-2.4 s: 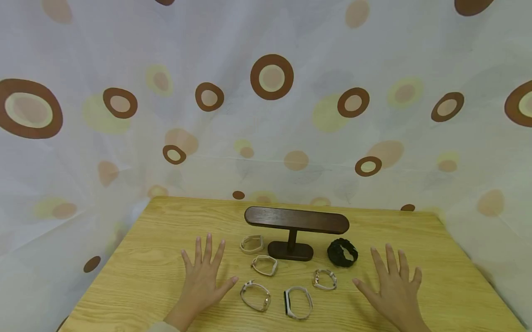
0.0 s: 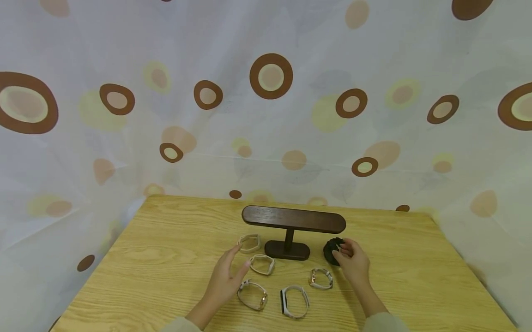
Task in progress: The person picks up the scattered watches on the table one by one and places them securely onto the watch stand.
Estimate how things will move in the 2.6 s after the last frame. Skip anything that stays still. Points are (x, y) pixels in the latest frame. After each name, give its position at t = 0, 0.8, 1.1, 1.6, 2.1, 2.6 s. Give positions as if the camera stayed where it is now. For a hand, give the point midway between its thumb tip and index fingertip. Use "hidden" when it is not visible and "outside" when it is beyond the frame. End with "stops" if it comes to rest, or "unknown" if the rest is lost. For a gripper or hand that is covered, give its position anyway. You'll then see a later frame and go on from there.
black digital watch: (336, 251) (333, 251) (333, 252) (332, 255) (336, 253) (345, 246)
left hand: (253, 249) (259, 250) (267, 248) (272, 249) (262, 240) (254, 224)
right hand: (341, 242) (336, 243) (336, 245) (338, 246) (349, 243) (358, 238)

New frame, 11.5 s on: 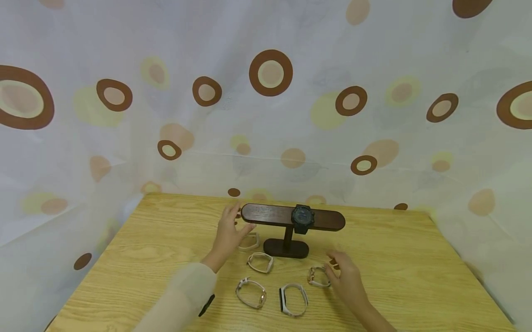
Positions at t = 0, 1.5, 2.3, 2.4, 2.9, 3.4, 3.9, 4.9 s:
silver watch with round white dial: (319, 276) (313, 276) (302, 265) (301, 263) (298, 256) (292, 253) (272, 249) (240, 234)

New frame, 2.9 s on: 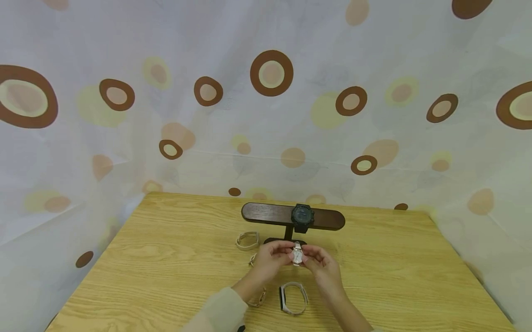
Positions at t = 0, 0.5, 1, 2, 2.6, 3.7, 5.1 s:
silver watch with round white dial: (298, 255) (292, 252) (272, 248) (240, 234) (237, 217) (245, 211) (245, 211)
left hand: (300, 246) (294, 244) (274, 240) (244, 227) (241, 213) (249, 206) (253, 211)
right hand: (307, 248) (307, 246) (327, 233) (326, 220) stops

